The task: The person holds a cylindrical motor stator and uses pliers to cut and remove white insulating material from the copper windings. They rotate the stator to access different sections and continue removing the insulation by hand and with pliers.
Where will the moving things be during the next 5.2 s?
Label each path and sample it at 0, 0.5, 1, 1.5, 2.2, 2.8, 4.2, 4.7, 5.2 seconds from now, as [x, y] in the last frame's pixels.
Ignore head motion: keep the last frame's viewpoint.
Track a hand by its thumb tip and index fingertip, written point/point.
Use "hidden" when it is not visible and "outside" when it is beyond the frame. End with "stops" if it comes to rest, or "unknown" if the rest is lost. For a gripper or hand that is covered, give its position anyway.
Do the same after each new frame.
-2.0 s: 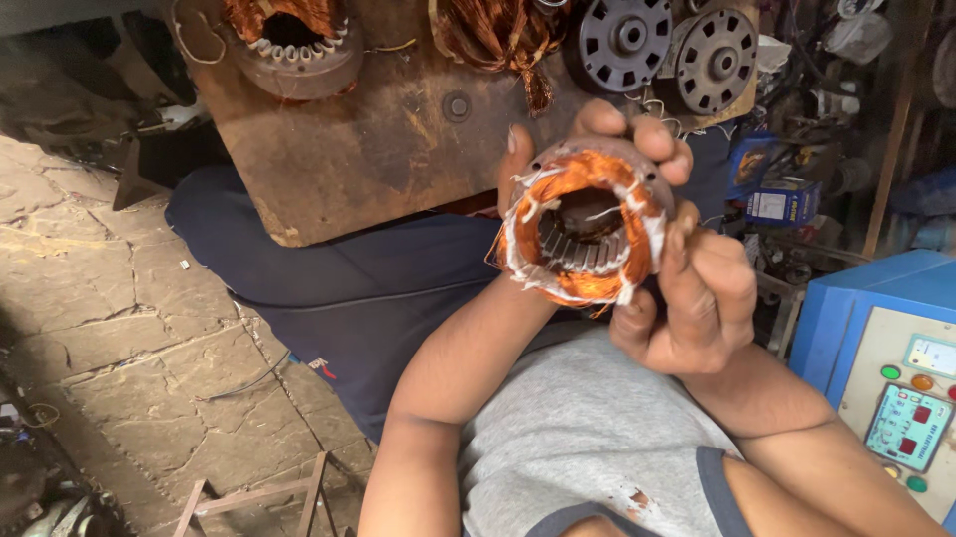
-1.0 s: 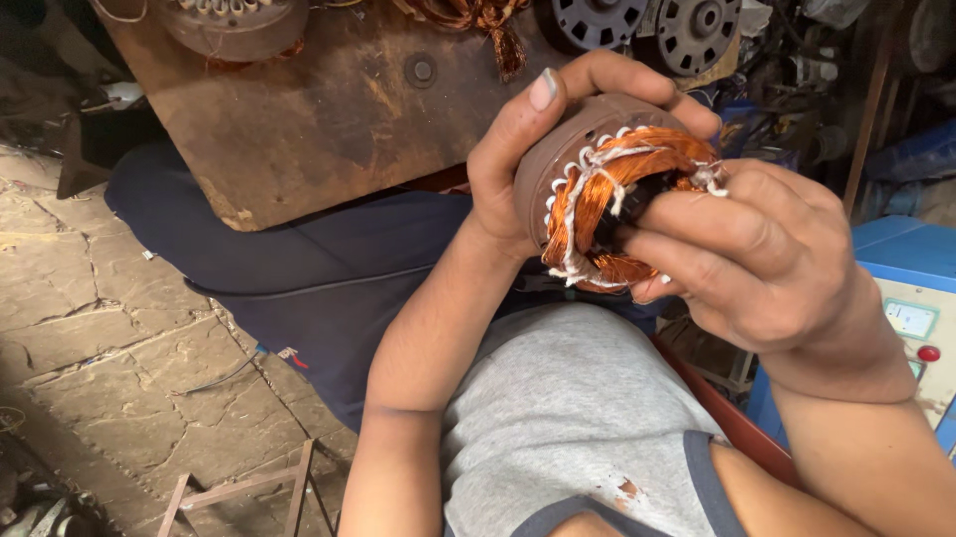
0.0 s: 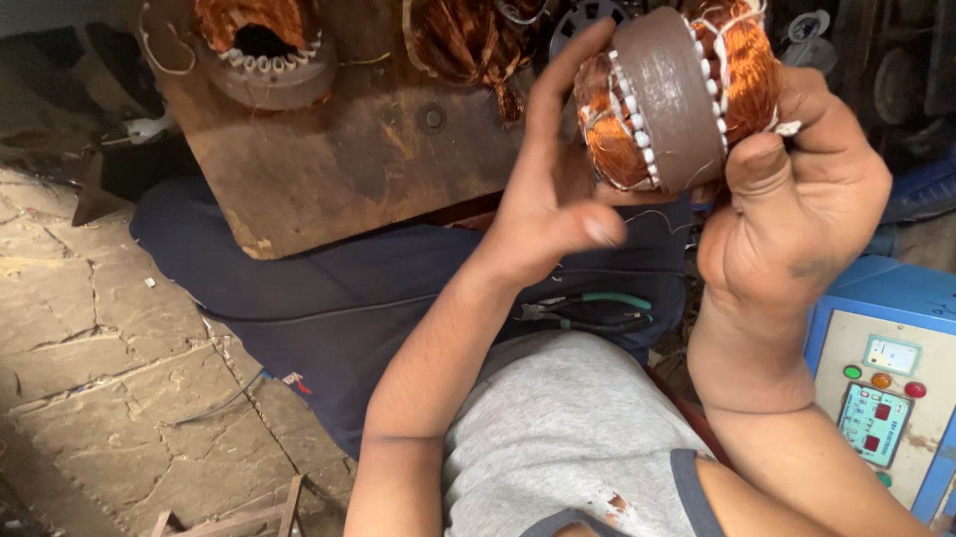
motor stator with copper windings and white ties: [675, 98] [631, 107] [625, 114] [622, 137] [627, 153] [637, 195] [622, 210] [643, 214] [604, 202]
left hand: [601, 221]/[588, 40] [575, 188]/[592, 70] [584, 225]/[591, 82] [608, 234]/[606, 69] [561, 230]/[629, 107] [536, 242]/[657, 128] [520, 213]/[649, 162] [544, 266]/[669, 128] [532, 298]/[621, 78]
right hand: [753, 164]/[732, 114] [793, 173]/[731, 134] [679, 183]/[692, 136] [641, 210]/[707, 41] [690, 197]/[727, 60] [556, 329]/[643, 142] [554, 241]/[639, 192] [598, 327]/[738, 200] [572, 323]/[701, 193]

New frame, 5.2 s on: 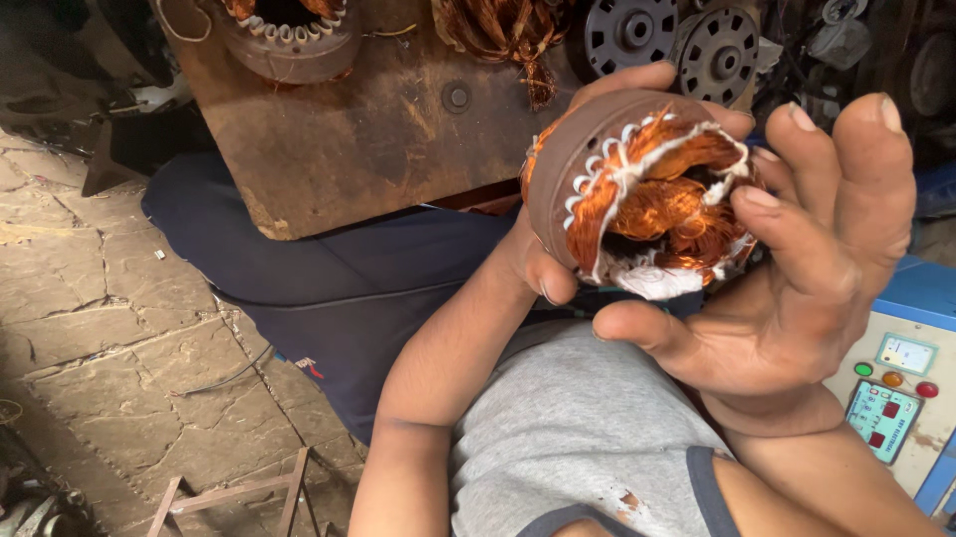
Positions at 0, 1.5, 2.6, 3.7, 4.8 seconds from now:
motor stator with copper windings and white ties: [639, 194] [670, 99] [484, 144] [489, 137] [493, 133]
left hand: [557, 292]/[661, 60] [659, 251]/[576, 45] [513, 206]/[485, 148] [511, 189]/[497, 155] [492, 181]/[470, 175]
right hand: [598, 320]/[749, 189] [749, 165]/[716, 94] [509, 199]/[501, 137] [513, 184]/[501, 138] [518, 168]/[508, 146]

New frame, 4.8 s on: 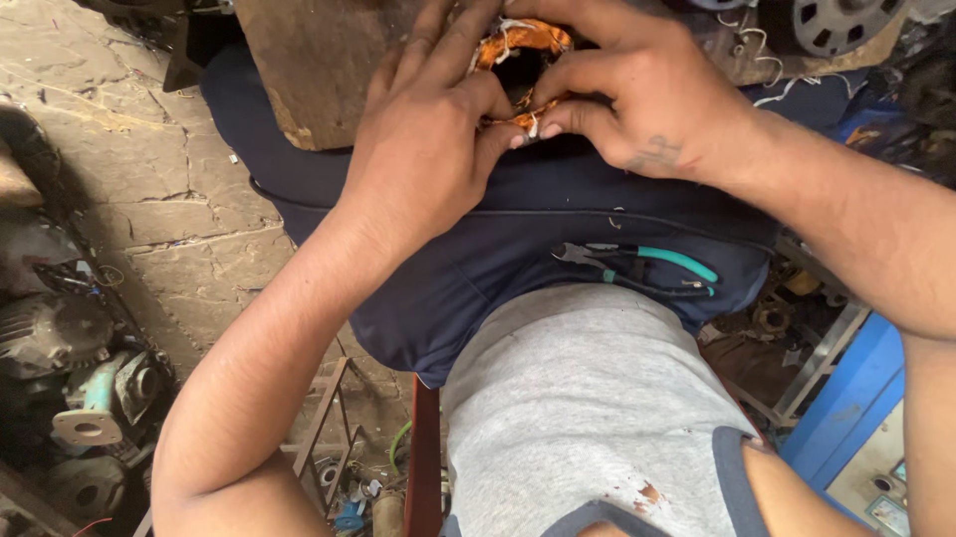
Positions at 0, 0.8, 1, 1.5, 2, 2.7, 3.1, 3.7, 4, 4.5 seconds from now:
motor stator with copper windings and white ties: [523, 78] [510, 78] [520, 77] [517, 83] [537, 106] [549, 133] [528, 128] [510, 119] [502, 113] [501, 99]
cutting pliers with teal handles: [633, 267] [633, 267] [633, 267] [633, 267] [618, 267] [657, 191] [616, 125] [606, 109] [604, 100] [609, 95]
left hand: [516, 135]/[493, 125] [514, 139]/[507, 120] [528, 146]/[507, 127] [540, 135]/[514, 101] [526, 109]/[518, 112] [534, 127]/[530, 122] [517, 117]/[515, 110] [497, 89]/[488, 88] [525, 123]/[503, 96] [526, 115]/[495, 86]
right hand: [548, 123]/[538, 95] [556, 145]/[536, 98] [553, 113]/[540, 84] [643, 218]/[652, 201] [634, 300]/[641, 273] [669, 217]/[663, 193] [703, 176]/[678, 139] [695, 146]/[663, 118] [700, 135]/[653, 108] [725, 110]/[681, 98]

